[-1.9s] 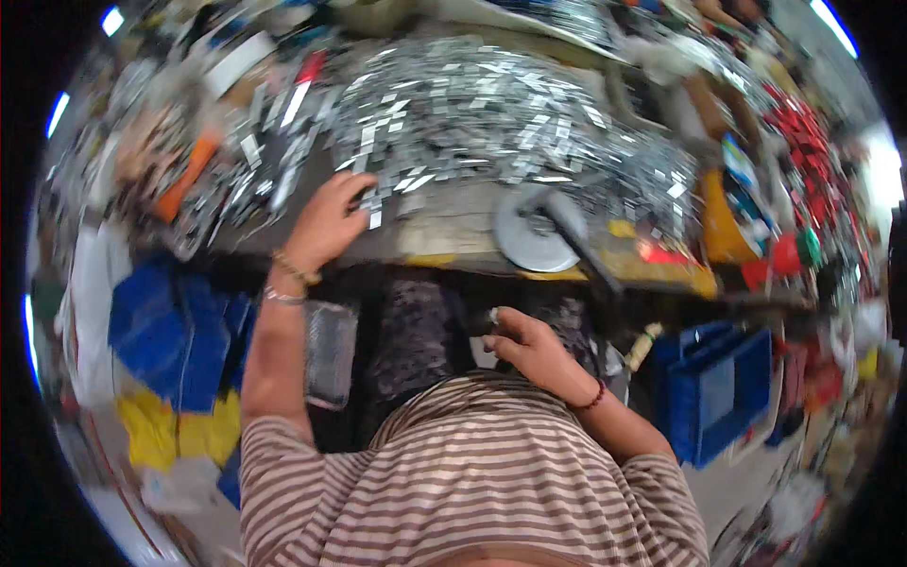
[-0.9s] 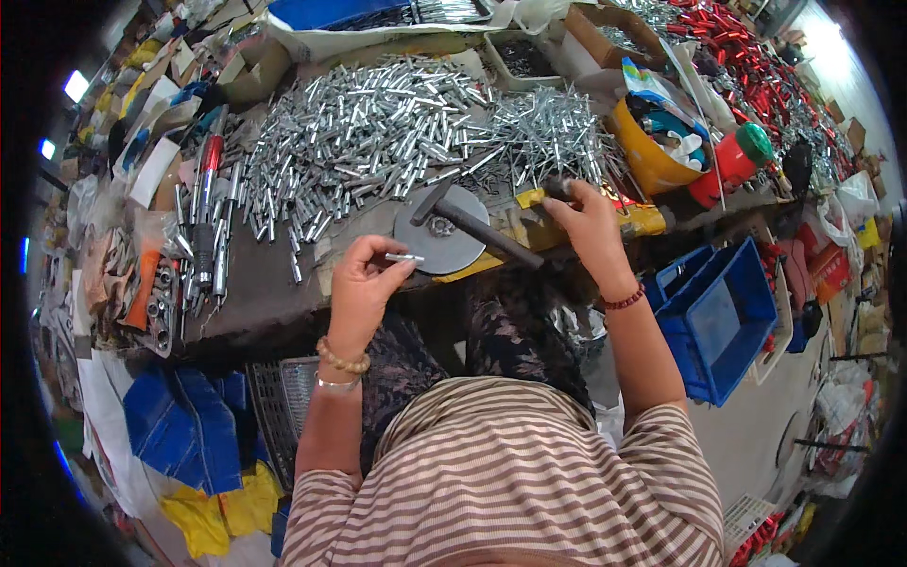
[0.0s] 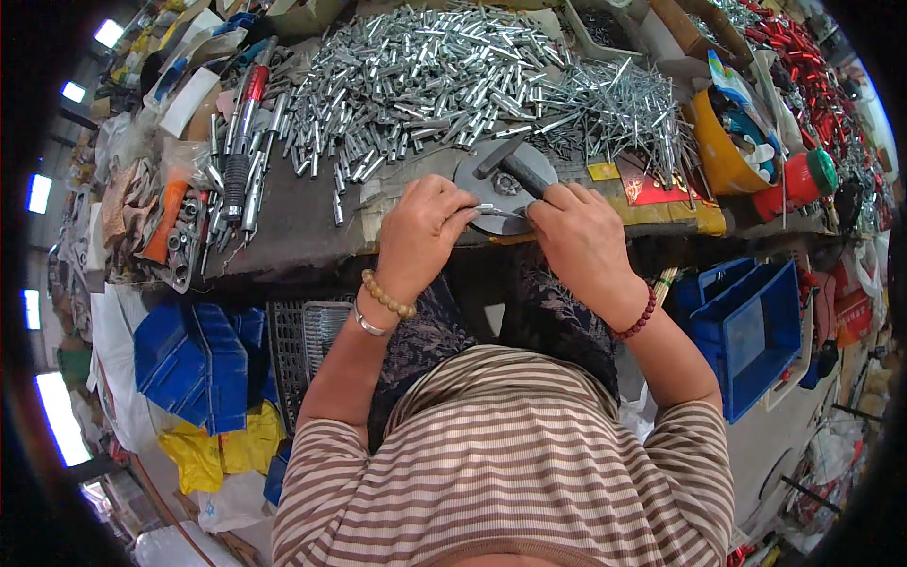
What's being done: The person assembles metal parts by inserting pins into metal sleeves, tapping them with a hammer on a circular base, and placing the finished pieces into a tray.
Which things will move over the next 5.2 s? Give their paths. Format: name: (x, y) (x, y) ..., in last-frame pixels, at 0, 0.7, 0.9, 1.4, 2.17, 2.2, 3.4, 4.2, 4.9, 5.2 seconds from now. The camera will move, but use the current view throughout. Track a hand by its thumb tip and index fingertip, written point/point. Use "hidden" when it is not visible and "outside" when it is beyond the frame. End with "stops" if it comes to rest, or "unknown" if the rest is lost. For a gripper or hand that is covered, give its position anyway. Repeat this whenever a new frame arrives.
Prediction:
dark-handled hammer: (527, 174) (527, 174) (527, 174) (527, 174) (527, 174) (527, 174) (547, 195) (535, 210) (528, 215) (557, 180)
thin metal pin: (510, 214) (513, 221) (525, 224) (521, 219) (502, 207) (502, 211) (530, 216) (512, 212) (523, 210) (528, 209)
right hand: (541, 224)/(540, 219) (547, 216)/(540, 213) (588, 176)/(591, 167) (576, 167)/(581, 152) (512, 199)/(517, 166) (512, 201)/(517, 168) (574, 223)/(576, 195) (570, 244)/(560, 225) (571, 248)/(563, 238) (577, 229)/(574, 209)

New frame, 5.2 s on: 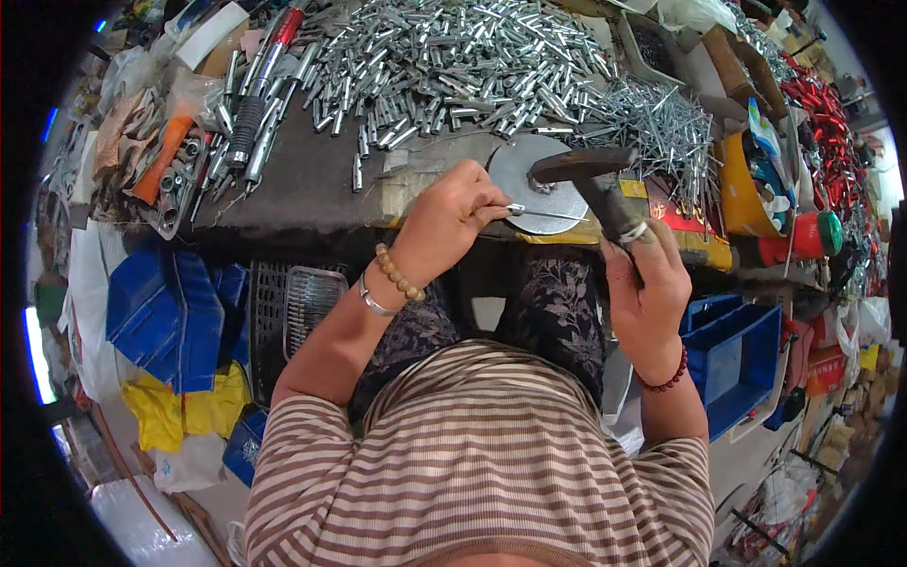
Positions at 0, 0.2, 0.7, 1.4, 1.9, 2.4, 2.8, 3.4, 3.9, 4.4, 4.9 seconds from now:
dark-handled hammer: (599, 196) (581, 187) stops
silver metal sleeve: (512, 208) (516, 208) (492, 221) (484, 220) hidden hidden hidden hidden hidden hidden hidden
thin metal pin: (553, 215) (543, 223) (520, 241) (492, 274) hidden hidden hidden hidden hidden hidden hidden
silver metal sleeve: (357, 173) (357, 173) (357, 173) (357, 173) (357, 173) (357, 173) (357, 173) (356, 159) (489, 197) (512, 208) (517, 203)
left hand: (495, 213)/(503, 201) (498, 213)/(500, 203) (481, 225)/(491, 204) (488, 247)/(463, 204) (327, 321)/(309, 317) (303, 323)/(310, 325) (262, 283)/(263, 284) (354, 172)/(343, 147) (490, 204)/(494, 189) (499, 214)/(502, 202) (500, 210)/(501, 196)
right hand: (606, 248)/(609, 228) (591, 229)/(597, 203) (542, 261)/(551, 248) (495, 302)/(510, 298) (500, 301)/(496, 284) (500, 300)/(494, 287) (489, 309)/(490, 303) (578, 256)/(589, 244) (603, 141)/(598, 140) (589, 220)/(578, 202) (562, 226)/(564, 221)

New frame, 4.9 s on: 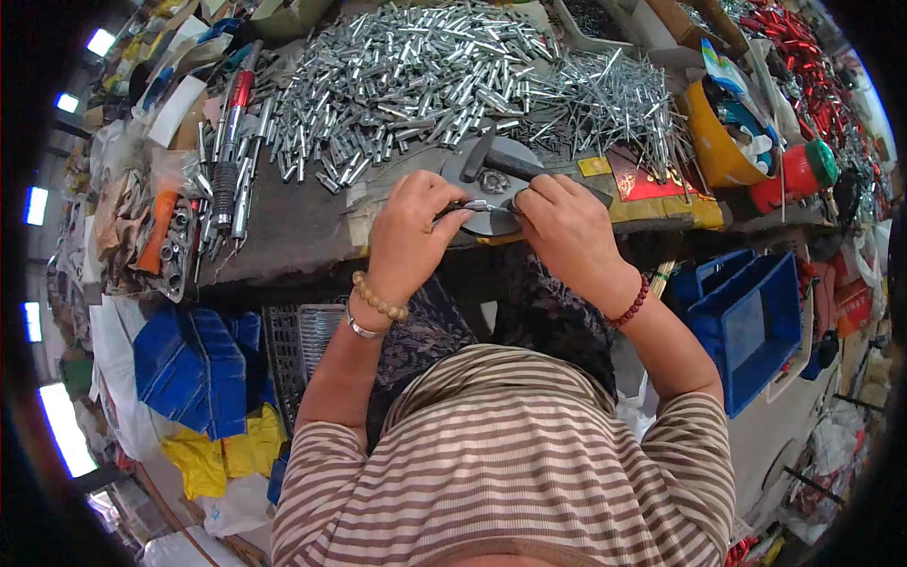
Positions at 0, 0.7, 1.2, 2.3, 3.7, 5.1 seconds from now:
dark-handled hammer: (527, 170) (527, 170) (527, 170) (527, 170) (553, 190) (521, 182)
silver metal sleeve: (471, 204) (475, 212) (472, 214) (472, 214) (472, 213) (433, 241)
thin metal pin: (500, 210) (491, 213) (517, 218) hidden (523, 216) (469, 285)
left hand: (462, 214)/(460, 201) (458, 220)/(461, 210) (460, 220)/(461, 212) (455, 216)/(460, 208) (462, 215)/(462, 205) (450, 260)/(429, 224)
right hand: (526, 216)/(526, 210) (521, 223)/(510, 211) (578, 164)/(582, 154) (501, 212)/(495, 199) (573, 235)/(569, 215) (476, 311)/(481, 299)

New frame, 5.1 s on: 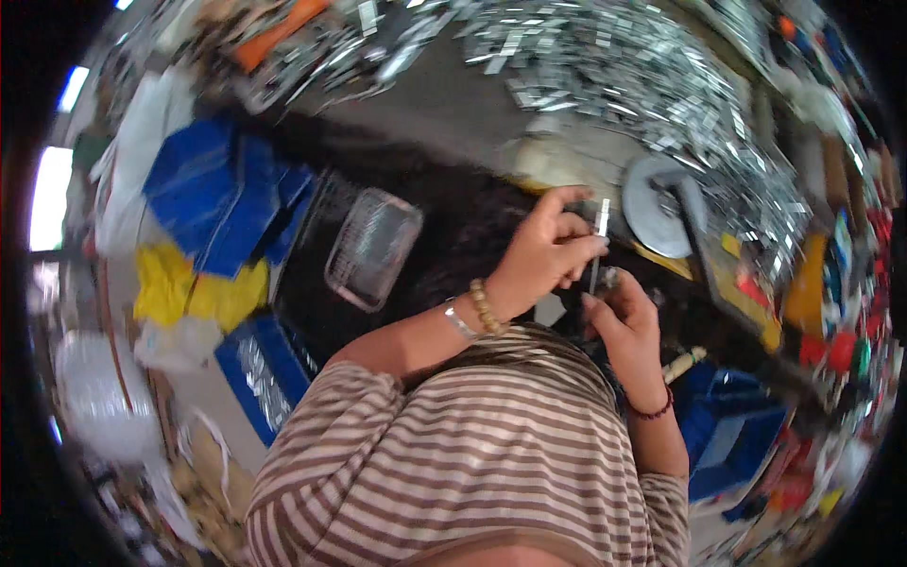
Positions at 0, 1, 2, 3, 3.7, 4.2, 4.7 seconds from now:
silver metal sleeve: hidden hidden (501, 102) (624, 205) (627, 210) stops
left hand: (599, 243)/(589, 198) (369, 248)/(353, 245) (504, 112)/(494, 100) (619, 209)/(622, 198) (612, 209)/(623, 200) stops
right hand: (584, 300)/(592, 291) (590, 298)/(586, 287) (667, 301)/(679, 293) (673, 247)/(682, 240) (671, 249)/(674, 245) (695, 233)/(701, 227) (703, 205)/(716, 198)

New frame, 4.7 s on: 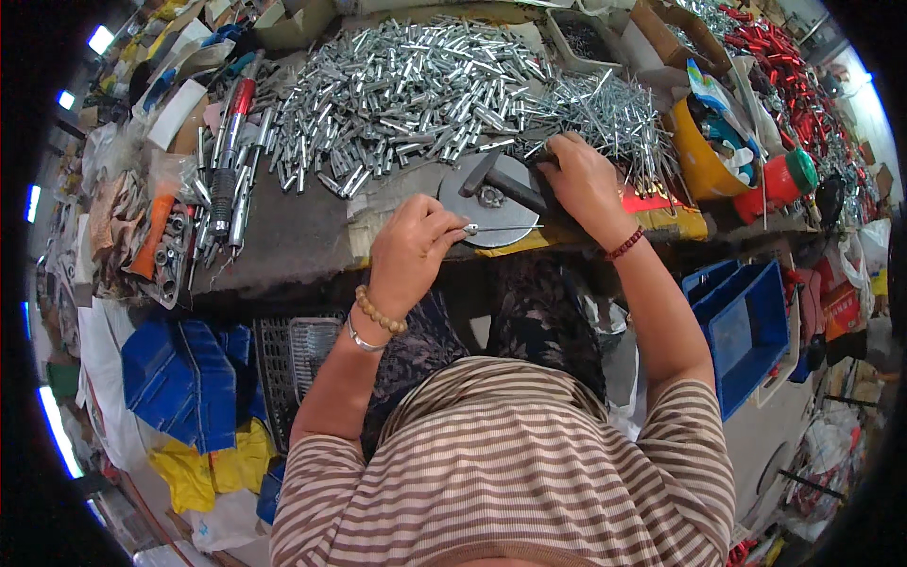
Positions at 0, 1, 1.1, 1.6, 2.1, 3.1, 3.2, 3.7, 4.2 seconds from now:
silver metal sleeve: (466, 228) (471, 226) (471, 227) (468, 224) (472, 227) (474, 226) (479, 228) (397, 258) hidden
thin metal pin: (510, 228) hidden hidden hidden (515, 234) (494, 268) (496, 271) (423, 310) hidden
left hand: (456, 234)/(460, 222) (458, 232)/(454, 223) (457, 232)/(454, 224) (456, 230)/(455, 224) (458, 232)/(459, 221) (458, 254)/(447, 212) (461, 250)/(444, 210) (406, 281)/(383, 251) (329, 393)/(314, 395)
right hand: (545, 165)/(552, 150) (492, 216)/(489, 184) (490, 217)/(488, 187) (492, 220)/(483, 190) (553, 234)/(551, 213) (508, 290)/(514, 270) (501, 299)/(507, 281) (476, 323)/(475, 300) (479, 317)/(472, 296)

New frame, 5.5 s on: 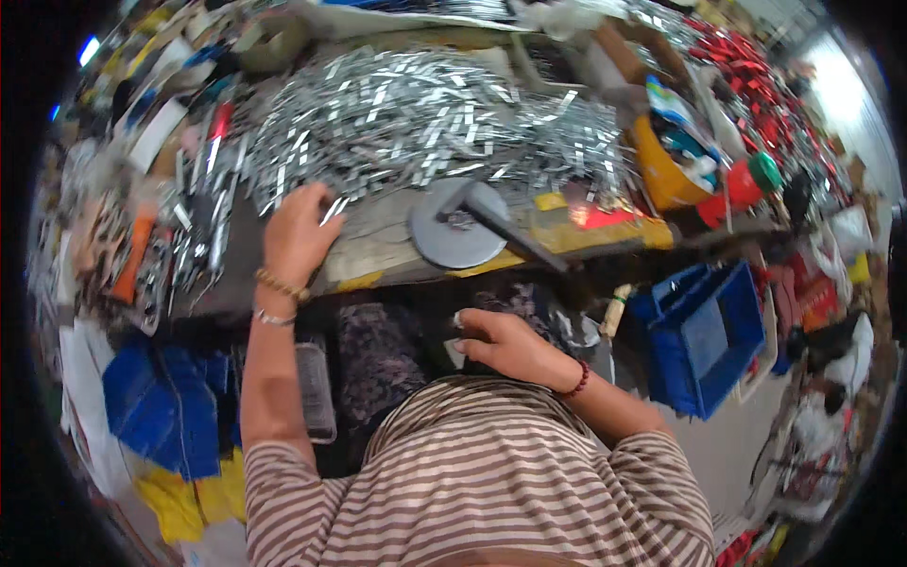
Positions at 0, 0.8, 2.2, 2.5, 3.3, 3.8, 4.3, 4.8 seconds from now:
silver metal sleeve: hidden (354, 216) (439, 249) (440, 251) (444, 248) (442, 249) hidden hidden
thin metal pin: hidden hidden (456, 249) (482, 254) (464, 250) (461, 252) hidden hidden
left hand: (339, 218)/(326, 204) (368, 228)/(364, 210) (432, 255)/(431, 244) (431, 257)/(431, 248) (429, 255)/(431, 245) (432, 255)/(430, 247) (418, 243)/(421, 240) (423, 254)/(427, 251)
right hand: (457, 344)/(458, 321) (594, 186)/(605, 171) (486, 257)/(479, 252) (527, 208)/(526, 205) (473, 241)/(472, 230) (468, 245)/(468, 235) (452, 244)/(448, 238) (466, 249)/(459, 243)

